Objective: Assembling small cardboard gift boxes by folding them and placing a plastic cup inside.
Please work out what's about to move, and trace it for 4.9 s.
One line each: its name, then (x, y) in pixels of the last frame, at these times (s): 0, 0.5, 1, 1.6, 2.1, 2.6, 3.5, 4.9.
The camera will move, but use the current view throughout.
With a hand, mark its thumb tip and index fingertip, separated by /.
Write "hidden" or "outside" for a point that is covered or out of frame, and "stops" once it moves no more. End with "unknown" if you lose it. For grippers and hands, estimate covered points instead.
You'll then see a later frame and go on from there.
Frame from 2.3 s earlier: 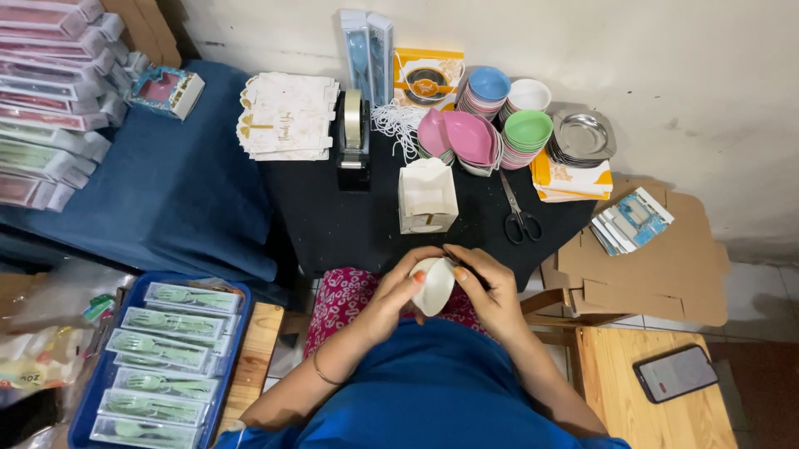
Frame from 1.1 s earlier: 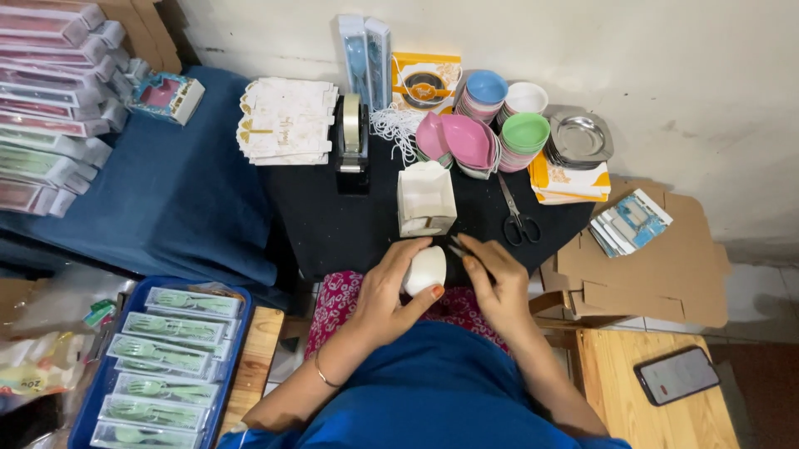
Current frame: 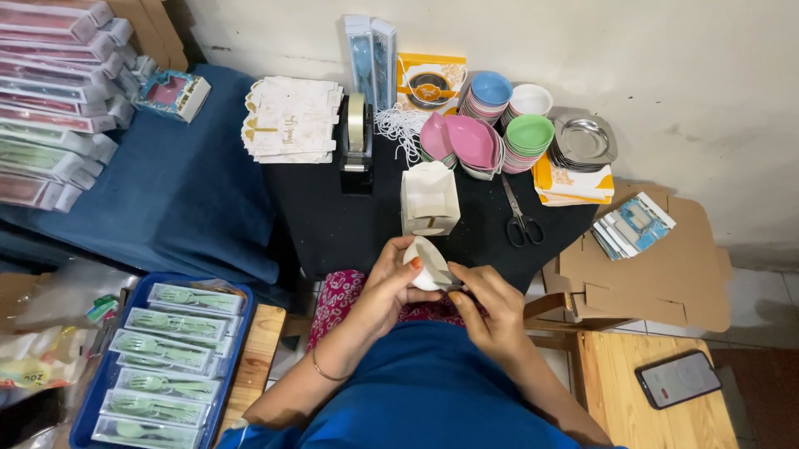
small white plastic cup: (427, 264) (430, 265) (425, 266) (423, 263) (423, 263) (423, 264) (427, 266) (446, 284)
small black thread snips: (452, 284) (450, 280) (449, 275) (449, 274) (450, 274) (449, 273) (464, 272) (463, 257)
left hand: (417, 260)/(420, 241) (416, 254)/(422, 246) (410, 251)/(413, 248) (410, 250)/(406, 249) (411, 250)/(409, 246) (411, 250)/(406, 248) (439, 294)/(400, 263) (453, 316)/(424, 274)
right hand: (455, 289)/(449, 263) (450, 281)/(447, 257) (445, 278)/(447, 254) (444, 280)/(447, 255) (445, 279)/(444, 255) (444, 279)/(445, 256) (469, 272)/(458, 250) (469, 261)/(458, 247)

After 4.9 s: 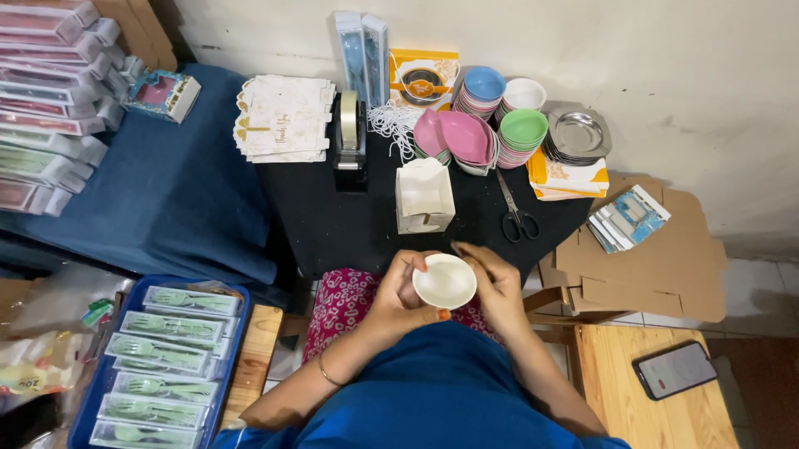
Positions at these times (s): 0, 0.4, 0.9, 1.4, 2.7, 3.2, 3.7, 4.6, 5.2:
small white plastic cup: (444, 281) (433, 270) (436, 253) (420, 199) hidden hidden hidden hidden hidden
small black thread snips: (461, 253) (480, 211) (479, 201) stops
white gift box with gold bow: (424, 197) (424, 197) (424, 197) (420, 199) (421, 192) (424, 199) (425, 205) (432, 208) (432, 225)
left hand: (451, 313)/(422, 272) (446, 299)/(420, 260) (423, 277)/(397, 221) (419, 231)/(392, 165) (414, 230)/(415, 192) (415, 220)/(418, 207) (416, 207)/(413, 185) (411, 218)/(411, 190) (430, 232)/(427, 209)
right hand: (468, 258)/(456, 244) (491, 223)/(495, 200) (462, 263)/(455, 264) (429, 195)/(427, 196) (459, 202)/(431, 195) (440, 206)/(432, 207) (442, 213)/(459, 178) (433, 237)/(450, 200) (453, 214)/(443, 205)

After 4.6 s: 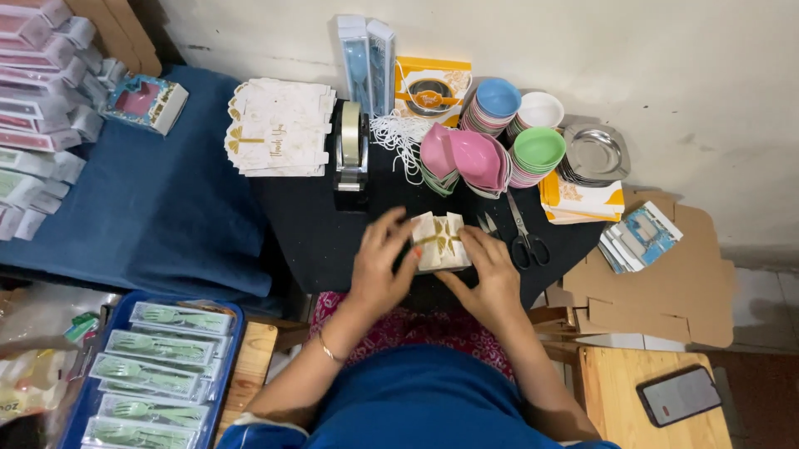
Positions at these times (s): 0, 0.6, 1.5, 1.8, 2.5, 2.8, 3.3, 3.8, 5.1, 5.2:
white gift box with gold bow: (439, 242) (440, 259) (447, 261) (445, 262) (443, 267) (442, 267) (441, 269) (436, 270) (440, 274) (442, 273)
left hand: (417, 250)/(418, 221) (436, 263)/(434, 240) (442, 256)/(440, 255) (437, 255)/(438, 257) (441, 254)/(440, 256) (444, 257)/(445, 258) (432, 259)/(436, 260) (438, 257)/(441, 259) (439, 264)/(433, 250) (433, 272)/(433, 249)
right hand: (439, 269)/(459, 231) (461, 247)/(451, 237) (462, 246)/(456, 242) (463, 251)/(458, 246) (450, 263)/(452, 252) (445, 270)/(452, 257) (450, 267)/(446, 268) (438, 265)/(439, 268) (455, 263)/(459, 270) (456, 263)/(458, 271)

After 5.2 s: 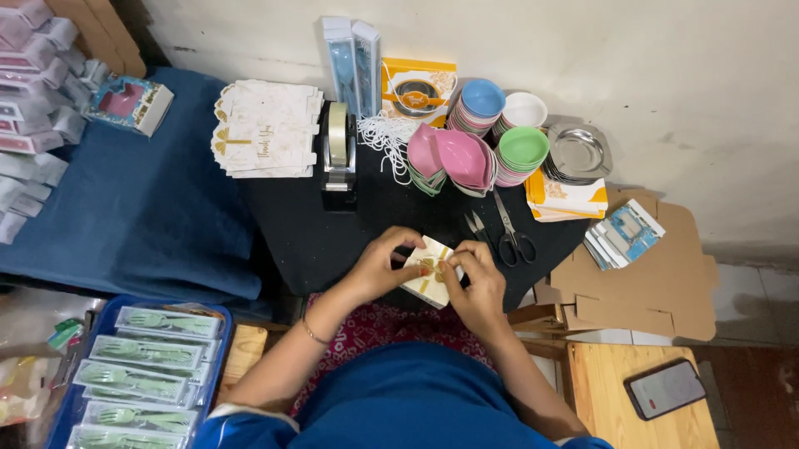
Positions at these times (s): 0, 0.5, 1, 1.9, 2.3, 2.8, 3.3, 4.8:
white gift box with gold bow: (432, 271) (425, 273) (430, 273) (432, 265) (385, 255) (287, 243) (415, 265) (101, 133)
left hand: (424, 271)/(423, 247) (428, 279)/(433, 245) (423, 261)/(430, 243) (422, 258)/(420, 230) (394, 289)/(379, 241) (305, 274)/(274, 238) (407, 302)/(406, 267) (132, 158)/(86, 128)
right hand: (446, 261)/(448, 269) (427, 263)/(425, 261) (436, 256)/(429, 250) (430, 288)/(449, 249) (398, 289)/(413, 236) (427, 255)/(434, 224) (421, 261)/(431, 226) (436, 249)/(430, 239)

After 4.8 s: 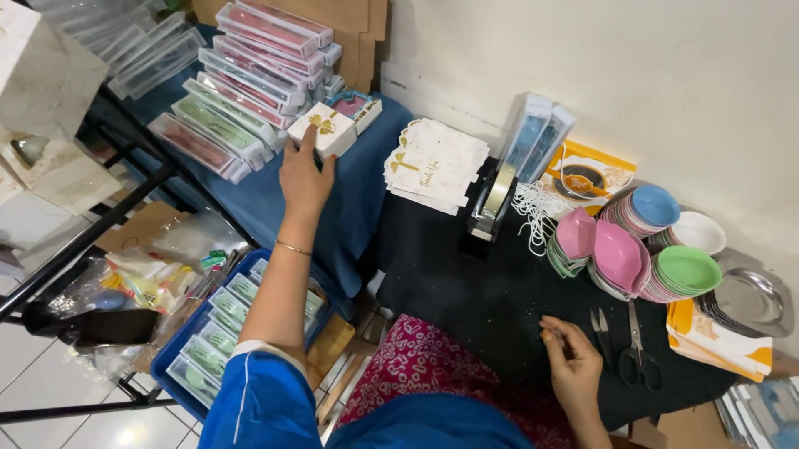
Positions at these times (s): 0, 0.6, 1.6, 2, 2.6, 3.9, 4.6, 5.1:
white gift box with gold bow: (436, 163) (436, 163) (454, 138) (513, 302) (542, 336) (563, 351) (567, 323) (560, 321)
left hand: (332, 156)/(314, 126) (398, 172)/(383, 132) (455, 200)/(451, 126) (457, 352)/(479, 277) (523, 331)/(507, 286) (531, 393)/(524, 286) (531, 348)/(530, 329) (534, 379)/(518, 308)
right hand: (547, 331)/(543, 319) (544, 333)/(540, 320) (546, 339)/(540, 326) (567, 336)/(590, 294) (583, 384)/(584, 318) (545, 391)/(616, 328) (528, 373)/(616, 332) (517, 380)/(599, 332)

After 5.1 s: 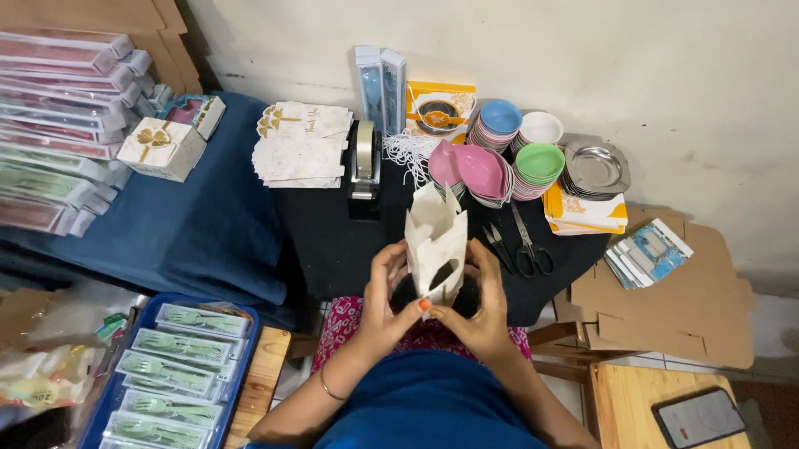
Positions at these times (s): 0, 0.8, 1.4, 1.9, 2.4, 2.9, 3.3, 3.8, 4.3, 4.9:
white gift box with gold bow: (436, 244) (457, 303) (465, 307) (462, 315) (457, 318) (456, 318) (456, 324) (452, 331) (447, 306) (443, 301)
left hand: (432, 303)/(404, 248) (432, 347)/(425, 288) (440, 351)/(441, 296) (436, 366)/(441, 314) (434, 361)/(438, 310) (432, 362)/(437, 306) (431, 362)/(433, 305) (435, 367)/(440, 316) (435, 348)/(428, 298) (436, 346)/(425, 299)
right hand: (425, 311)/(477, 241) (509, 360)/(496, 287) (496, 354)/(476, 295) (500, 371)/(477, 271) (489, 351)/(463, 303) (488, 363)/(488, 275) (481, 365)/(484, 278) (479, 357)/(461, 311) (478, 348)/(499, 272) (466, 334)/(459, 301)

